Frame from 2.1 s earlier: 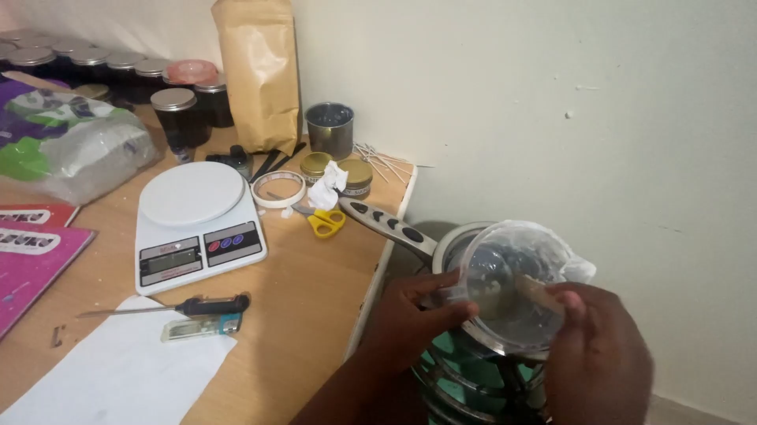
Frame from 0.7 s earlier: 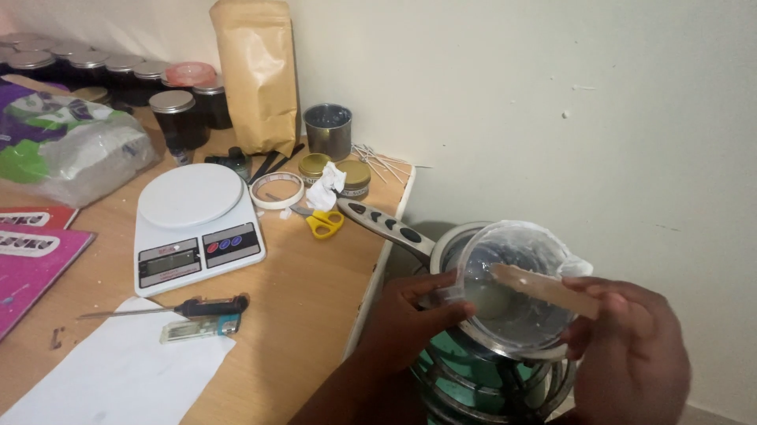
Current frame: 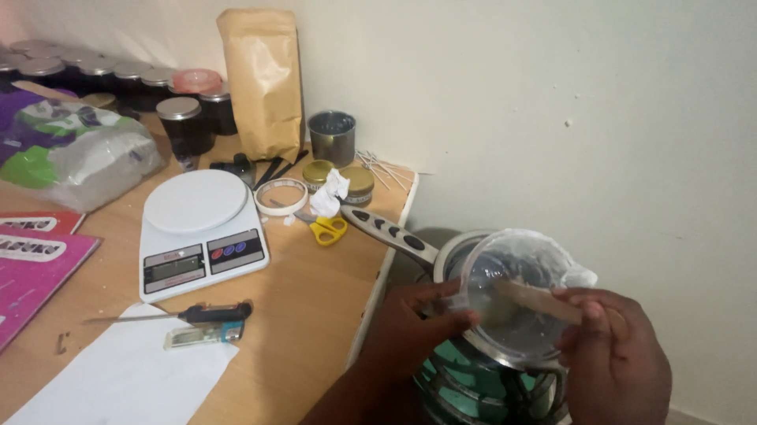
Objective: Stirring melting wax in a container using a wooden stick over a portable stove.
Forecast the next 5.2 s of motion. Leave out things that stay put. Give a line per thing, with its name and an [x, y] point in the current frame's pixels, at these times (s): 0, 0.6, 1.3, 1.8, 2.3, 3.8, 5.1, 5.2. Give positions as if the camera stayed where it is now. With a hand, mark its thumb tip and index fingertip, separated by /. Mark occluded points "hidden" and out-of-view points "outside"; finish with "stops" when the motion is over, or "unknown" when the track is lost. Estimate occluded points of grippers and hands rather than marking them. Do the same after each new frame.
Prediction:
wooden stirring stick: [556, 307] [534, 308] [524, 294] [569, 312] [560, 305] [540, 286] [543, 319] [550, 313]
right hand: [596, 301]/[565, 299] [556, 303]/[540, 300] [528, 318]/[524, 307] [598, 314]/[602, 304] [586, 310]/[575, 299] [572, 302]/[537, 290] [574, 307]/[548, 309] [580, 307]/[558, 302]

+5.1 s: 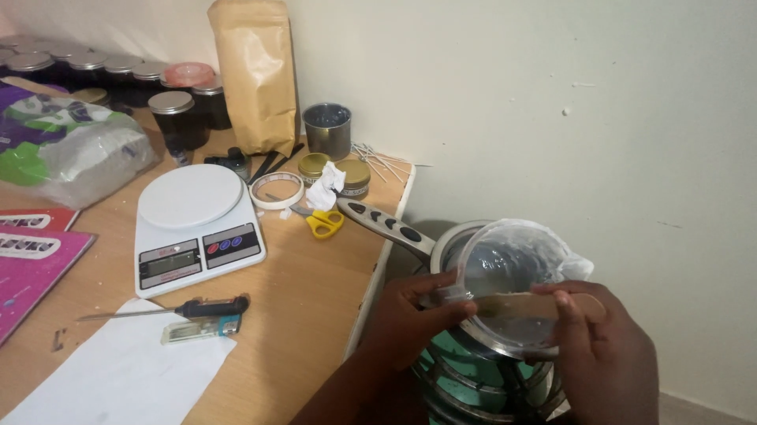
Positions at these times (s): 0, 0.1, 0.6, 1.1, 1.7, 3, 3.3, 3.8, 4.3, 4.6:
wooden stirring stick: [537, 307] [544, 301] [544, 302] [561, 295] [559, 299] [559, 301] [544, 279] [550, 287] [538, 310] [562, 285]
right hand: [568, 294]/[542, 297] [574, 294]/[553, 290] [579, 289]/[551, 291] [586, 292]/[567, 283] [591, 292]/[570, 289] [592, 291]/[570, 290] [575, 293]/[550, 282] [585, 305]/[563, 290] [569, 293]/[538, 305] [584, 307]/[572, 302]

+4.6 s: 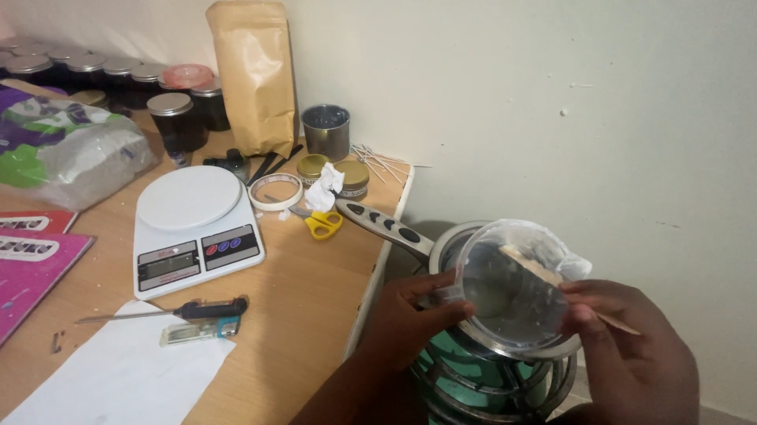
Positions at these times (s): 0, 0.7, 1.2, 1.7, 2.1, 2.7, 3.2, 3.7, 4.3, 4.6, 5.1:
wooden stirring stick: [561, 284] [555, 251] [547, 245] [534, 221] [494, 287] [567, 265] [496, 306] [563, 257] [638, 202] [628, 230] [615, 221]
left hand: [470, 310]/[468, 273] [467, 307]/[464, 271] [462, 304]/[459, 264] [460, 305]/[456, 259] [458, 302]/[460, 265] [461, 298]/[463, 262] [459, 306]/[458, 259] [466, 305]/[456, 259] [461, 304]/[453, 258] [460, 298]/[450, 258] [461, 305]/[453, 261]
right hand: [582, 307]/[571, 301] [596, 234]/[572, 236] [557, 236]/[552, 230] [558, 192]/[542, 201] [492, 278]/[466, 284] [600, 244]/[586, 243] [490, 303]/[479, 318] [586, 229]/[576, 237] [701, 171]/[677, 170] [690, 213]/[700, 218] [663, 177]/[638, 198]

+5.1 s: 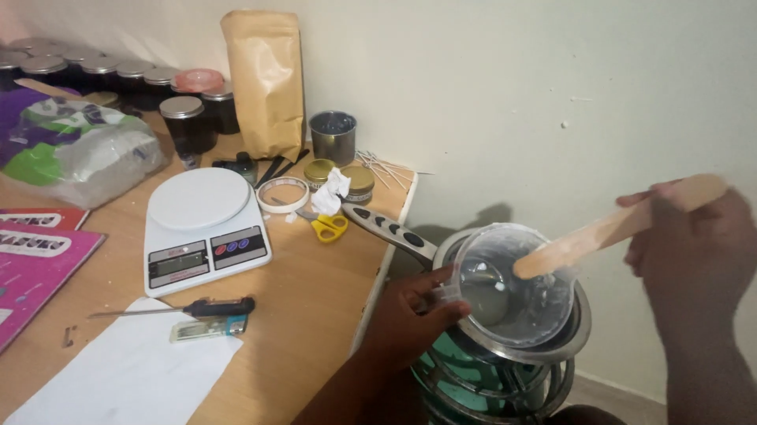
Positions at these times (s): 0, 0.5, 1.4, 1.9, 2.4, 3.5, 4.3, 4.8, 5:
wooden stirring stick: [615, 229] [610, 248] [635, 238] [584, 245] hidden [647, 254] [559, 254] [643, 250] [597, 269]
right hand: [661, 189]/[637, 208] [674, 215]/[686, 213] [730, 212]/[697, 208] [631, 212]/[607, 230] unknown

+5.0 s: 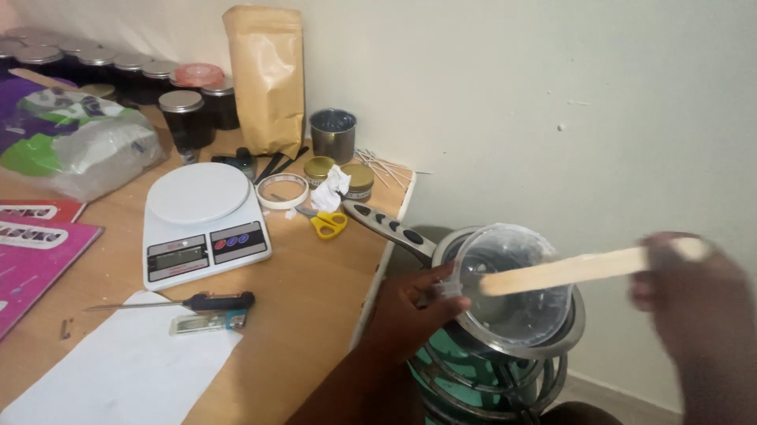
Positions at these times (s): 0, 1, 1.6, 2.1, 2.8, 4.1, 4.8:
wooden stirring stick: [591, 267] [647, 255] [545, 257] [599, 259] [640, 260] [634, 257] [658, 256]
right hand: [653, 258]/[638, 262] [737, 260]/[734, 254] [578, 245]/[577, 255] [653, 250]/[656, 248] [703, 301]/[711, 283] [700, 285]/[717, 287] [731, 305]/[749, 286]

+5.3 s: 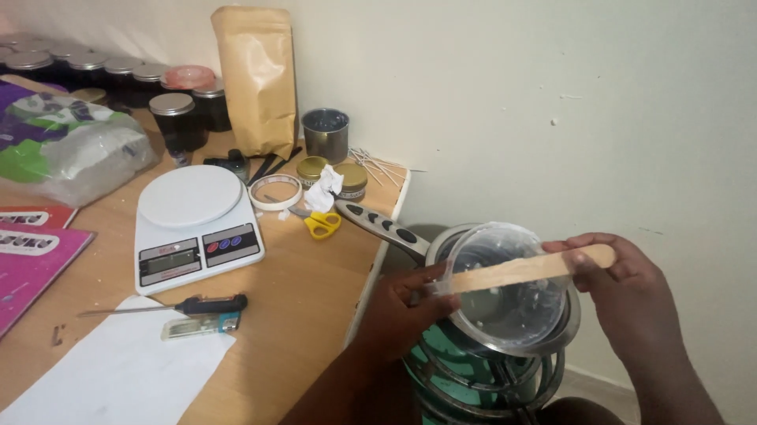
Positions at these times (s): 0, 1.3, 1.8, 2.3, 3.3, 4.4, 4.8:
wooden stirring stick: [532, 269] [563, 263] [655, 261] [642, 305] [592, 257] [599, 276] [607, 294]
right hand: [572, 254]/[566, 255] [629, 249]/[614, 254] [735, 273]/[730, 251] [726, 296]/[711, 254] [697, 282]/[665, 272] [690, 285]/[629, 319] [665, 328]/[670, 312]

